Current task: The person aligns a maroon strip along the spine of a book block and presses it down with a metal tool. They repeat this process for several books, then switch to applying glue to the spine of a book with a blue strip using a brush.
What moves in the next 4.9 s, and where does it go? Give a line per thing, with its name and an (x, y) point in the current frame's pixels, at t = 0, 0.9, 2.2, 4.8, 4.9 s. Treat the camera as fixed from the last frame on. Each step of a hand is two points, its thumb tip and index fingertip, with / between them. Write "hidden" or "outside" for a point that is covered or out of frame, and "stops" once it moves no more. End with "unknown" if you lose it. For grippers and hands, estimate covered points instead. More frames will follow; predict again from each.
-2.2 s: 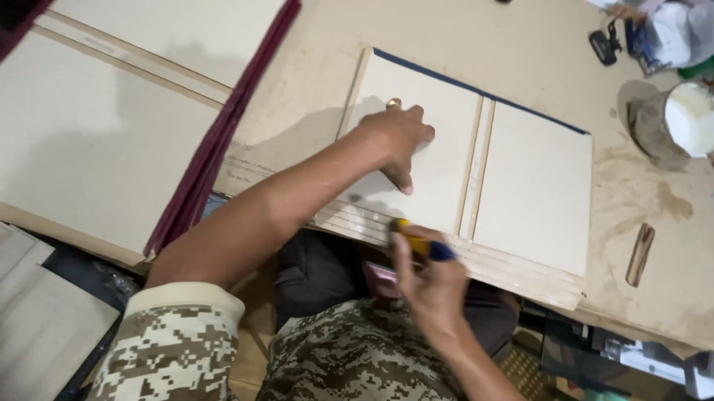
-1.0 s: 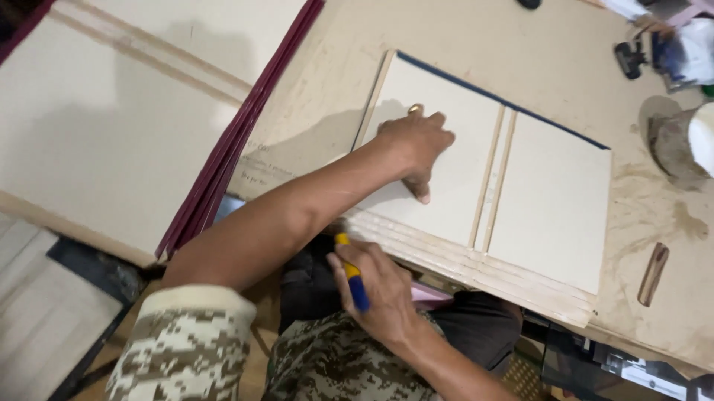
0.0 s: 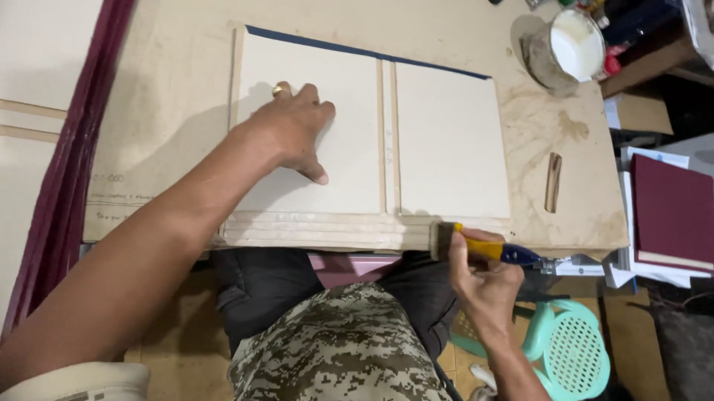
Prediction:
yellow and blue glue brush: (482, 247) (419, 252) (549, 276) hidden hidden
left hand: (317, 181)/(325, 119) (319, 181)/(322, 118) (317, 183)/(319, 116) (247, 249)/(251, 241) (249, 250)/(250, 237)
right hand: (449, 243)/(452, 237) (402, 251)/(402, 235) (532, 267)/(534, 262) unknown

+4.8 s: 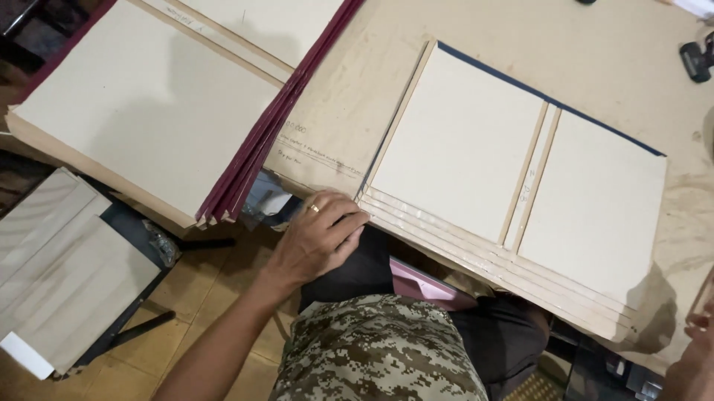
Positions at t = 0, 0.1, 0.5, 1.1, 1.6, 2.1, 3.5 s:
left hand: (359, 225)/(366, 219) (359, 226)/(366, 216) (356, 227)/(372, 216) (353, 218)/(370, 217) (339, 217)/(364, 216) (351, 225)/(369, 216) (356, 252)/(361, 250)

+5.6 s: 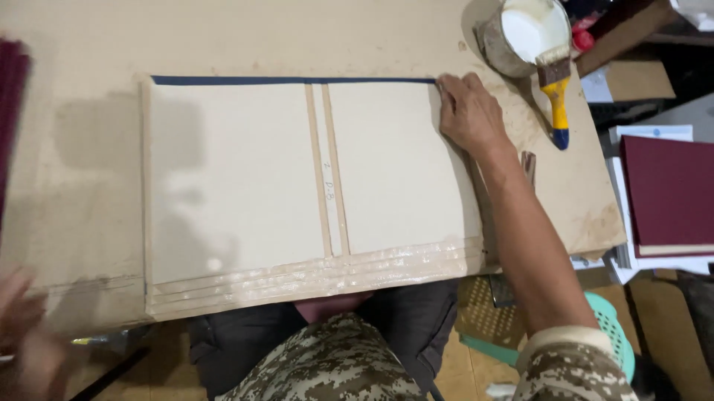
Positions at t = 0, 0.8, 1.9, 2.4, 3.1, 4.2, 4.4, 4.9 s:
flat brown folding tool: (529, 174) (529, 174) (529, 174) (529, 174) (529, 174) (463, 167) (410, 200) (435, 164)
navy-edged book cover: (327, 172) (327, 173) (333, 132) (350, 291) (305, 141) stops
left hand: (41, 328)/(21, 278) (284, 125)/(276, 72) (278, 50)/(279, 15) (317, 369)/(309, 336) (378, 224)/(393, 180) (393, 202)/(388, 164) (392, 197)/(388, 161) (376, 219)/(370, 169)
right hand: (446, 93)/(441, 85) (453, 97)/(442, 88) (472, 128)/(463, 94) (560, 264)/(534, 236) (463, 133)/(463, 140) (467, 179)/(464, 167) (416, 224)/(415, 210) (437, 180)/(439, 167)

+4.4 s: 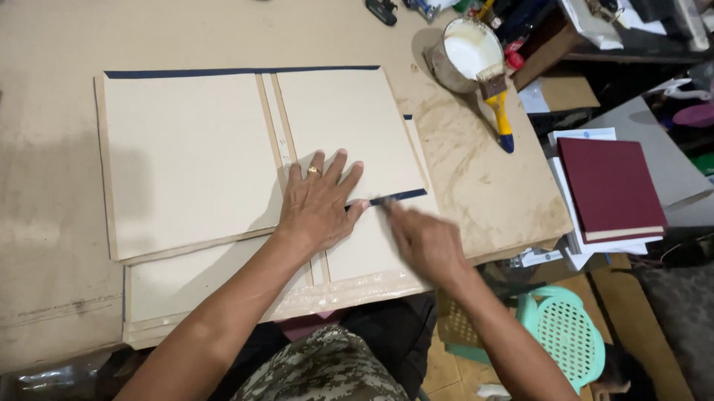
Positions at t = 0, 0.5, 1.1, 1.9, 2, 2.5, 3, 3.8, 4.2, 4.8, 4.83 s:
flat brown folding tool: (382, 203) (401, 170) (351, 196) (323, 187) (332, 179) (261, 224) (293, 188) (209, 221) (140, 255) (273, 205) (290, 201)
left hand: (364, 199)/(359, 168) (351, 219)/(343, 175) (321, 202)/(325, 177) (281, 214)/(279, 174) (280, 213)/(278, 174) (238, 228)/(238, 187) (179, 256)/(178, 203) (156, 259)/(165, 201) (149, 260)/(167, 199) (160, 252)/(170, 204) (161, 248)/(171, 203)
right hand: (389, 223)/(387, 211) (404, 181)/(406, 171) (357, 210)/(357, 198) (328, 204)/(330, 183) (339, 198)/(343, 178) (279, 231)/(277, 223) (304, 200)/(312, 180) (238, 236)/(231, 208) (173, 271)/(171, 242) (287, 222)/(288, 199) (294, 222)/(299, 201)

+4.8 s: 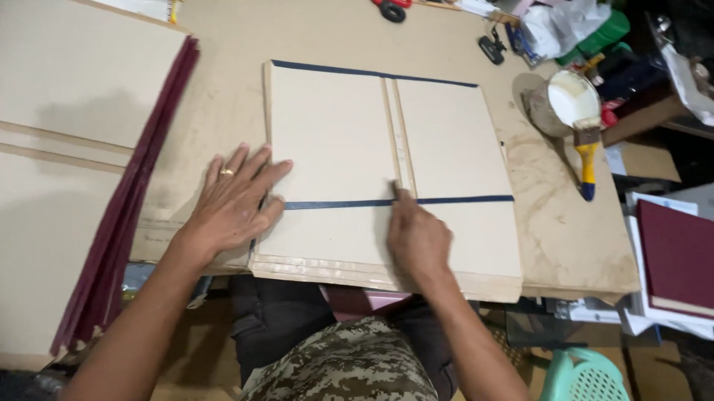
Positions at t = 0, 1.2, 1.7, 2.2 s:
flat brown folding tool: (397, 190) (517, 193) (534, 194) (473, 193)
left hand: (278, 206)/(290, 171) (400, 228)/(404, 208) (403, 225)/(406, 208) (362, 153)/(356, 132)
right hand: (388, 212)/(390, 196) (519, 202)/(521, 194) (534, 202)/(530, 197) (472, 205)/(469, 190)

